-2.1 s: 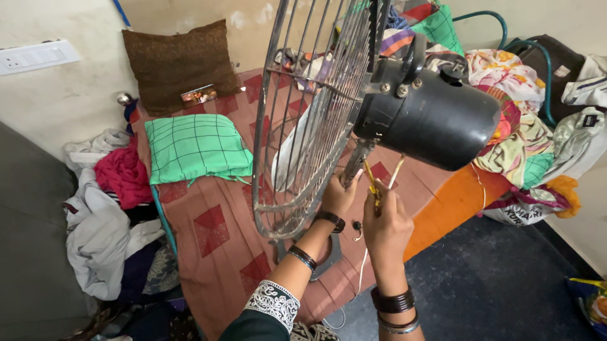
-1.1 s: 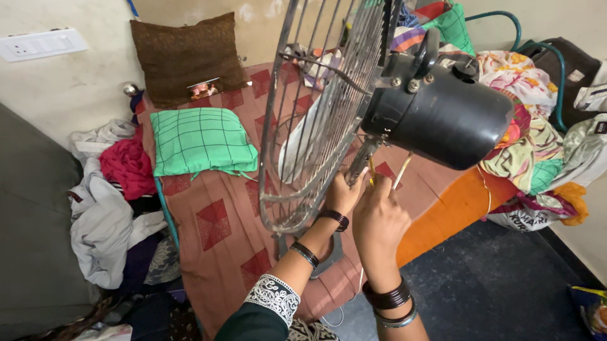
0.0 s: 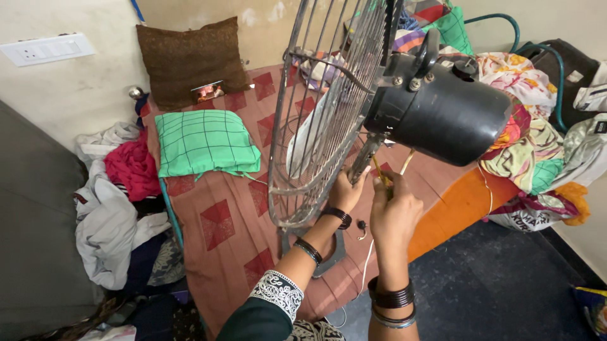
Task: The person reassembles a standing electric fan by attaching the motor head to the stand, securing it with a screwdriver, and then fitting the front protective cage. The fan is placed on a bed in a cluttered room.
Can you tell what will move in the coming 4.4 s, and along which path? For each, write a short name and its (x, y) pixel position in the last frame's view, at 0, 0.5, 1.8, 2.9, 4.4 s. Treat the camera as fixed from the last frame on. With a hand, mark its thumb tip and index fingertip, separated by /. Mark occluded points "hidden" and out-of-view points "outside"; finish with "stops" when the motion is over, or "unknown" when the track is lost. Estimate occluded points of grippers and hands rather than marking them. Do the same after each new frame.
black pedestal fan: (376, 104) (373, 104) (368, 105) (369, 108) (350, 122)
yellow screwdriver: (382, 175) (383, 176) (374, 169) (406, 169) hidden
left hand: (368, 168)/(360, 176) (369, 169)/(360, 177) (364, 171)/(358, 175) (369, 175)/(358, 179) (361, 192)/(357, 184)
right hand: (379, 178)/(385, 172) (382, 182)/(385, 175) (378, 194)/(386, 173) (387, 172)/(394, 159) (350, 172)/(355, 167)

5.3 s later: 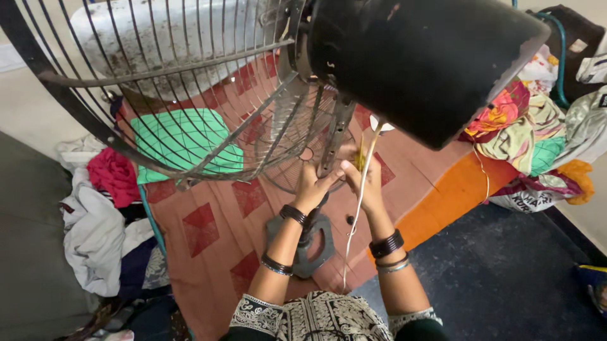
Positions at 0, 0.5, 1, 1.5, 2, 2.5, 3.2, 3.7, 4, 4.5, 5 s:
black pedestal fan: (318, 62) (318, 63) (305, 74) (318, 70) (303, 82) (290, 82) (294, 62) (271, 54) (263, 45) (251, 38) (241, 44)
yellow screwdriver: (361, 159) (342, 189) (348, 186) (349, 179) (372, 170) (386, 215) stops
black screw knob: (351, 220) (351, 220) (351, 220) (351, 220) (351, 220) (351, 220) (358, 212) (339, 162) (319, 155) (315, 158) (315, 162)
left hand: (342, 169)/(338, 171) (347, 167)/(334, 178) (349, 161)/(334, 175) (359, 164)/(348, 164) (346, 151)/(335, 167) (342, 141)/(332, 159) (345, 128)/(338, 145) (331, 127)/(324, 139) (324, 120)/(315, 123) (315, 111)/(309, 126) (306, 113)/(306, 119)
right hand: (345, 164)/(344, 151) (321, 205)/(328, 177) (329, 197)/(332, 173) (332, 185)/(334, 181) (364, 179)/(359, 179) (377, 209)/(377, 200) (359, 214)/(355, 202) (355, 169)/(350, 154) (332, 163)/(325, 149) (322, 169)/(326, 153) (315, 170)/(323, 154)

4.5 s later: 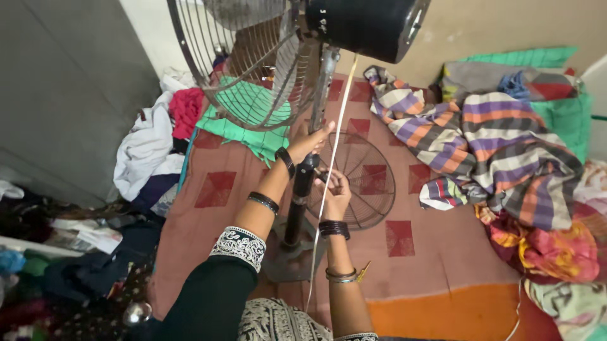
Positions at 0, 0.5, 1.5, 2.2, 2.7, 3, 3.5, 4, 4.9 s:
black pedestal fan: (308, 40) (303, 45) (322, 64) (343, 94) (344, 94) (339, 94) (340, 101) (342, 89) (332, 102)
black screw knob: (323, 176) (320, 178) (315, 189) (303, 202) (302, 201) (303, 203) (306, 210) (306, 206) (304, 202)
left hand: (332, 126)/(322, 137) (327, 127)/(326, 133) (333, 145)/(317, 162) (329, 163)/(315, 174) (327, 164)/(318, 169) (329, 169)/(312, 177) (331, 175)/(319, 175) (329, 168)/(316, 175) (324, 176)/(319, 181)
right hand: (317, 184)/(328, 172) (309, 180)/(324, 170) (320, 183)/(317, 196) (317, 199)/(316, 200) (296, 209)/(311, 201) (299, 209)/(317, 200) (309, 210)/(317, 208) (306, 212)/(314, 206) (297, 211)/(313, 200)

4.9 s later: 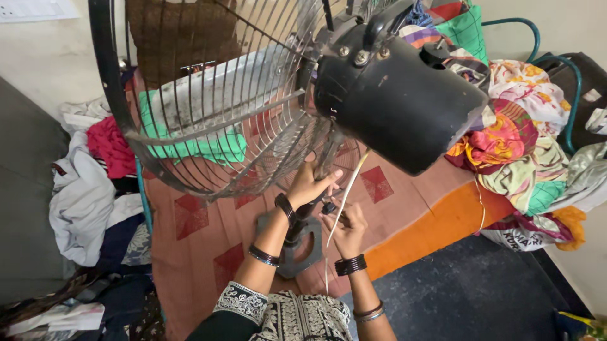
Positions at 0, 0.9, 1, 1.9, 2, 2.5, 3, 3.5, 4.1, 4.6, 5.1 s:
black pedestal fan: (318, 95) (322, 99) (323, 101) (320, 105) (319, 105) (324, 104) (326, 111) (326, 111) (328, 106) stops
left hand: (339, 174)/(333, 179) (340, 173)/(328, 182) (340, 174)/(329, 183) (337, 174)/(325, 185) stops
right hand: (323, 216)/(334, 200) (345, 198)/(318, 208) (343, 198)/(314, 206) (322, 209)/(333, 198) (327, 207)/(331, 199) (319, 215)/(329, 197) (337, 203)/(320, 212) (339, 202)/(331, 204) (321, 210)/(324, 203) (337, 198)/(321, 213) (337, 198)/(329, 202)

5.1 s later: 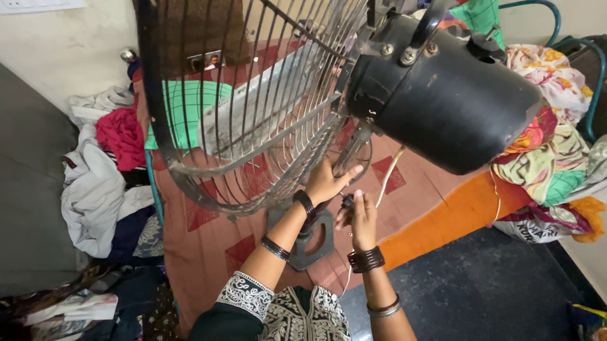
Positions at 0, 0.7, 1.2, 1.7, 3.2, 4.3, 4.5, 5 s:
right hand: (359, 193)/(349, 197) (344, 203)/(355, 190) (340, 210)/(352, 194) (341, 211)/(345, 199) (341, 206)/(353, 188) (346, 202)/(354, 192) (339, 192)/(345, 186) (337, 191)/(346, 188)

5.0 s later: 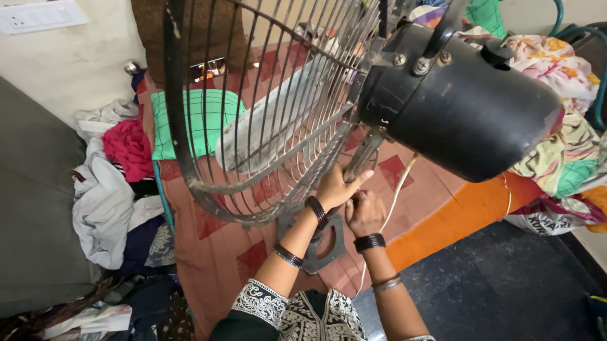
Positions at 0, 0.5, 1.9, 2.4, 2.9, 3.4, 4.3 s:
black pedestal fan: (362, 102) (357, 102) (357, 104) (360, 103) (355, 106) (353, 105) (351, 111)
left hand: (370, 175)/(352, 184) (368, 175)/(347, 185) (369, 175)/(349, 188) (370, 175)/(354, 181) (368, 177)/(352, 185) (368, 174)/(354, 186) (378, 172)/(365, 173)
right hand: (347, 193)/(356, 190) (349, 197)/(357, 190) (362, 191)/(358, 194) (357, 192)/(357, 193) (349, 198)/(365, 198) (359, 191)/(351, 201) (348, 201)/(361, 201)

